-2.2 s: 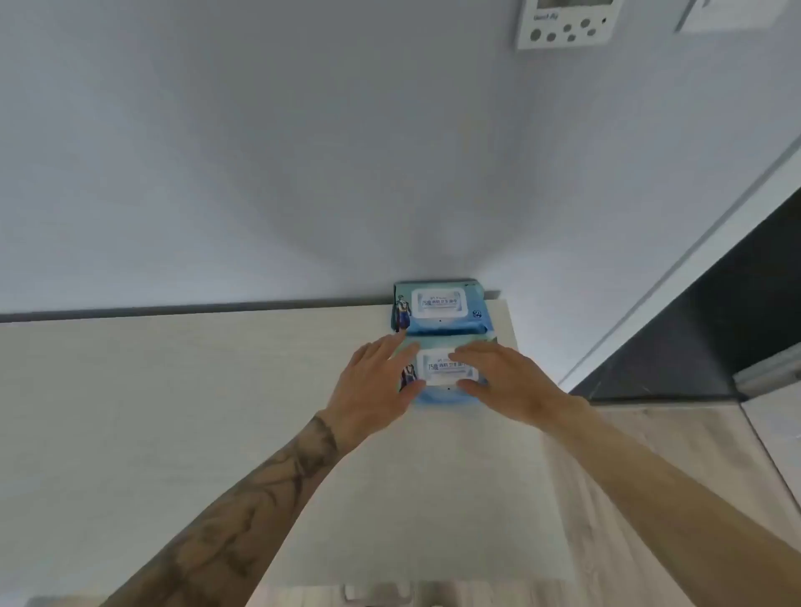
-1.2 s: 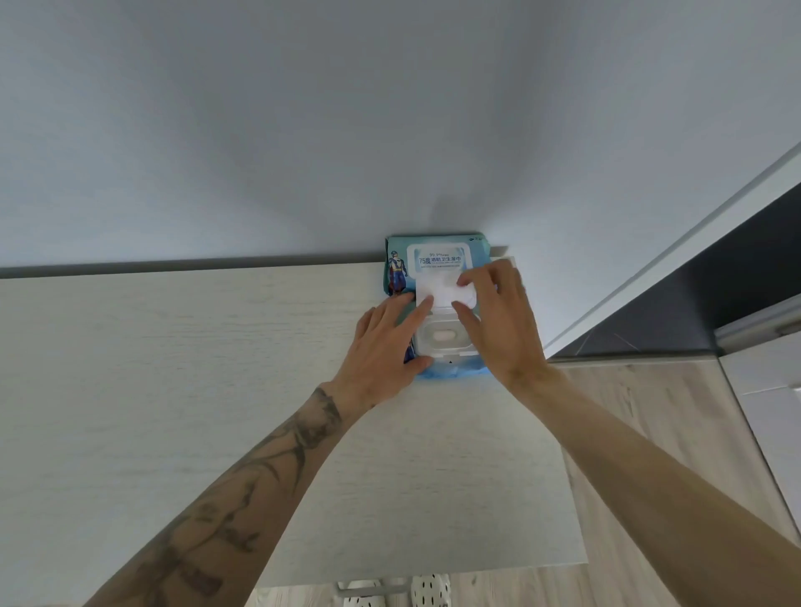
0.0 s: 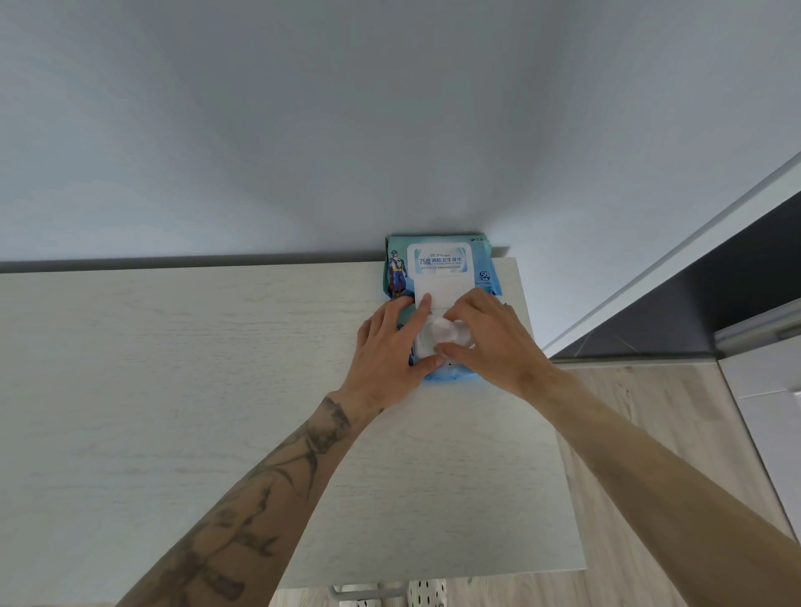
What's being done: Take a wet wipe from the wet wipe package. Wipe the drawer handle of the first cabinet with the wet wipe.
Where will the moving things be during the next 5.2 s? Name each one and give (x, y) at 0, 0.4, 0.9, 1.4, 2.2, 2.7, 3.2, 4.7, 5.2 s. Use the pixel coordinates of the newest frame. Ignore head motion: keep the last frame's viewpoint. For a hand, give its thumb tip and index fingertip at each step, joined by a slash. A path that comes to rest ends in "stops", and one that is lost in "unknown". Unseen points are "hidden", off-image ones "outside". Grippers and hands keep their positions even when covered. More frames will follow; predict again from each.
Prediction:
white wet wipe: (449, 332) (451, 330) (488, 283) (490, 317) (436, 485) outside outside (370, 600) outside
left hand: (441, 354)/(420, 292) (440, 355)/(420, 292) (442, 350)/(416, 289) (444, 353)/(436, 331) (342, 465)/(342, 421) outside/(253, 590) (287, 589)/(281, 551) (275, 556)/(256, 543) (277, 560)/(257, 538)
right hand: (438, 340)/(448, 320) (461, 321)/(465, 317) (529, 252)/(535, 253) (505, 279)/(514, 276) (449, 439)/(462, 421) outside outside (381, 601)/(378, 600) outside

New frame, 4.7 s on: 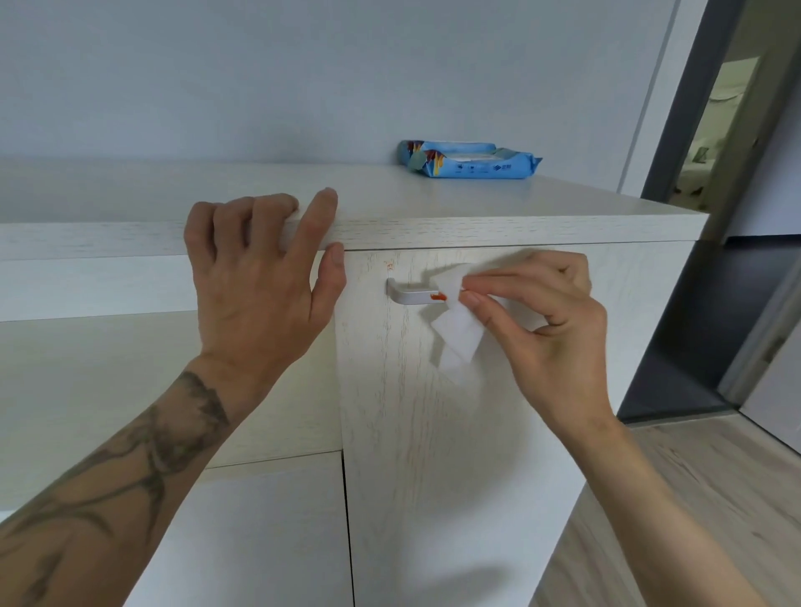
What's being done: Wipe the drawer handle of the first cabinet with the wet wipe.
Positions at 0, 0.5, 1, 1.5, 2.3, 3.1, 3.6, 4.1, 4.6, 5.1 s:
white wet wipe: (458, 318) (460, 325) (437, 330) (470, 339) (423, 319) (417, 310) (413, 306) (453, 304) (390, 328) (494, 320)
right hand: (475, 296)/(472, 286) (487, 276)/(483, 266) (436, 300)/(437, 292) (468, 301)/(467, 289) (417, 301)/(418, 289) (395, 288)/(395, 293) (390, 285)/(388, 286) (439, 300)/(436, 293) (414, 296)/(406, 276) (531, 294)/(530, 279)

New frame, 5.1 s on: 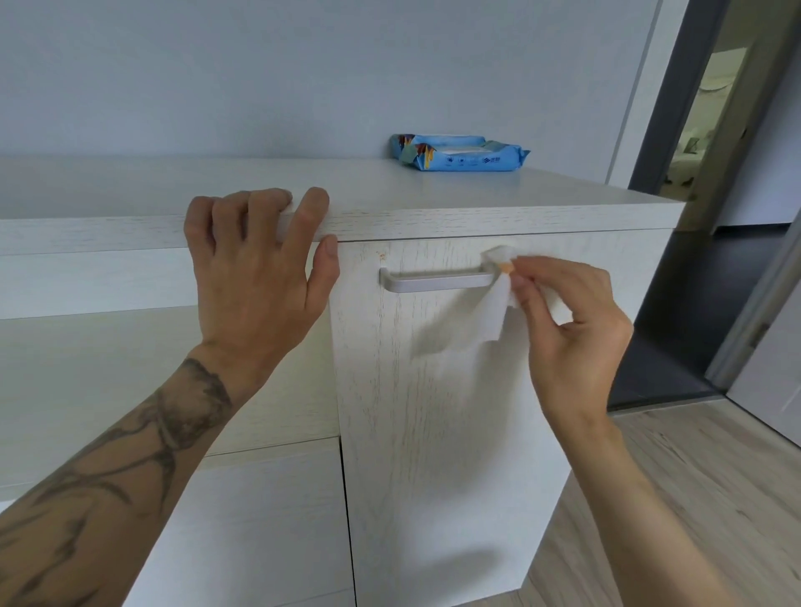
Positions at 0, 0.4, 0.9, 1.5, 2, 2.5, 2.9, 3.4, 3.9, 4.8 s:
white wet wipe: (482, 307) (456, 318) (488, 327) (446, 317) (366, 318) (464, 298) (476, 324) (310, 387) (45, 560) outside
left hand: (311, 224)/(291, 190) (311, 225)/(289, 190) (311, 223)/(290, 190) (314, 224)/(292, 191) (313, 225)/(292, 192) (314, 223)/(294, 191) (319, 236)/(299, 173) (169, 359)/(162, 300) outside outside
right hand: (517, 280)/(515, 266) (494, 292)/(492, 273) (505, 284)/(496, 266) (472, 287)/(465, 273) (383, 279)/(376, 275) (485, 290)/(478, 280) (501, 294)/(506, 279) (338, 355)/(339, 345) (75, 521)/(68, 511) (9, 547)/(8, 536)

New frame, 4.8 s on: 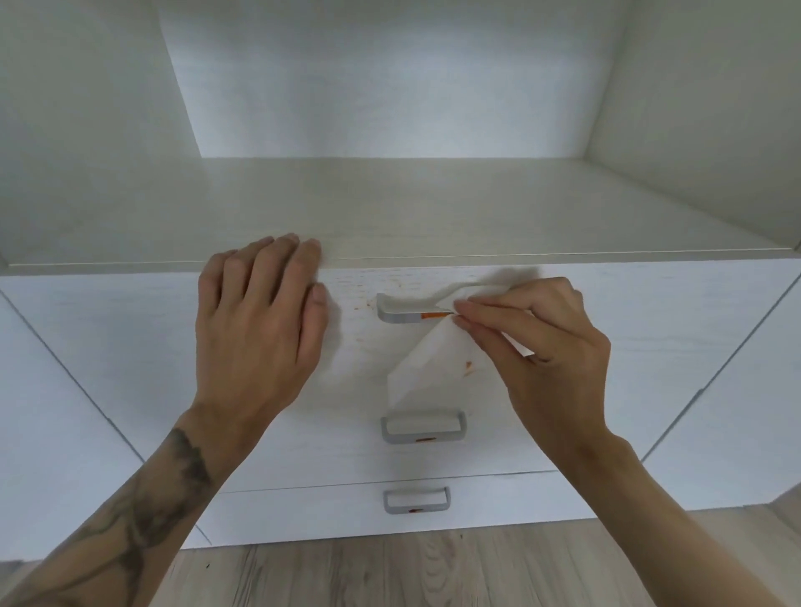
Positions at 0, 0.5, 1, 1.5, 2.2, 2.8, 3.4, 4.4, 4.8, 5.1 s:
white wet wipe: (441, 350) (405, 354) (425, 346) (369, 359) (464, 333) (352, 337) (349, 324) (361, 339) (420, 346) (467, 335)
right hand: (471, 314)/(469, 303) (432, 308)/(427, 304) (452, 309)/(451, 305) (395, 309)/(396, 306) (485, 318)/(488, 302) (380, 308)/(382, 307) (384, 289)/(379, 303) (392, 303)/(391, 308) (434, 313)/(434, 316) (490, 315)/(491, 313)

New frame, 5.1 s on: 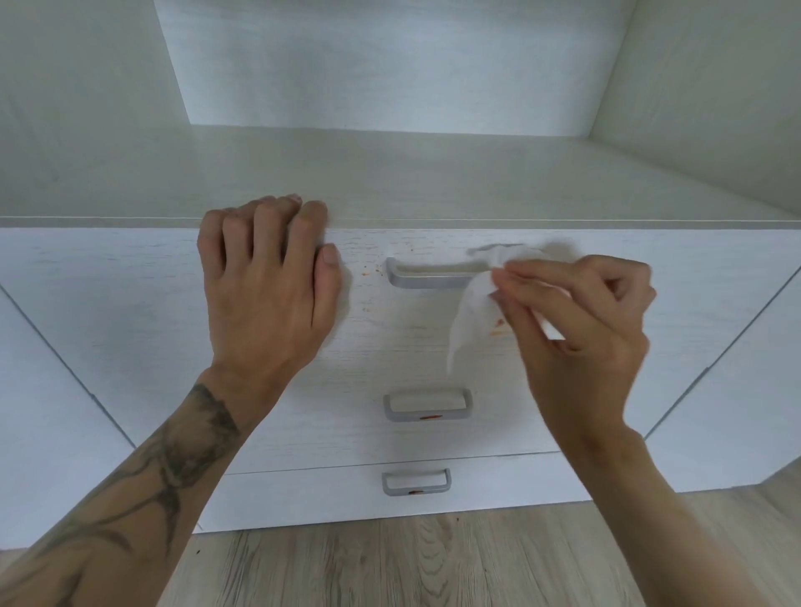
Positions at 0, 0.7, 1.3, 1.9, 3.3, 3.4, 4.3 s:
white wet wipe: (482, 304) (504, 305) (504, 299) (472, 292) (450, 414) (445, 415) (407, 420)
left hand: (311, 239)/(299, 210) (309, 239)/(297, 210) (309, 238)/(297, 210) (312, 240)/(299, 210) (329, 384)/(316, 339) (332, 382)/(316, 339) (339, 381)/(320, 343)
right hand: (508, 282)/(509, 281) (529, 282)/(529, 262) (534, 277)/(519, 261) (490, 285)/(490, 273) (466, 417)/(461, 404) (464, 416)/(460, 407) (417, 413)/(420, 409)

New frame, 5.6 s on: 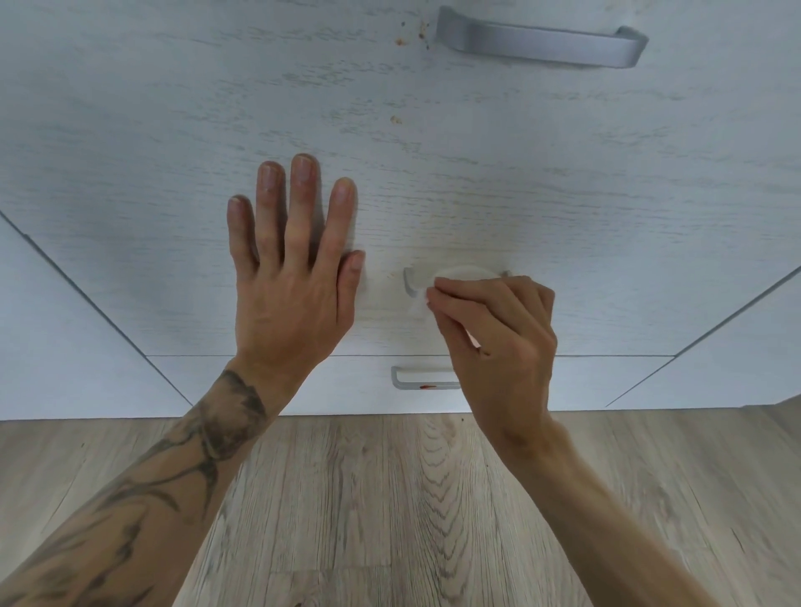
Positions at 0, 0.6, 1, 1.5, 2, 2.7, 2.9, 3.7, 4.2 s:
white wet wipe: (438, 290) (437, 324) (421, 305) (461, 301) (406, 295) (526, 305) (502, 278) (494, 296) (424, 286)
right hand: (441, 294)/(439, 296) (420, 287)/(418, 292) (413, 276)/(407, 286) (466, 294)/(466, 287) (432, 293)/(432, 285) (544, 291)/(543, 276) (521, 294)/(515, 271) (506, 316)/(509, 297) (447, 300)/(446, 288)

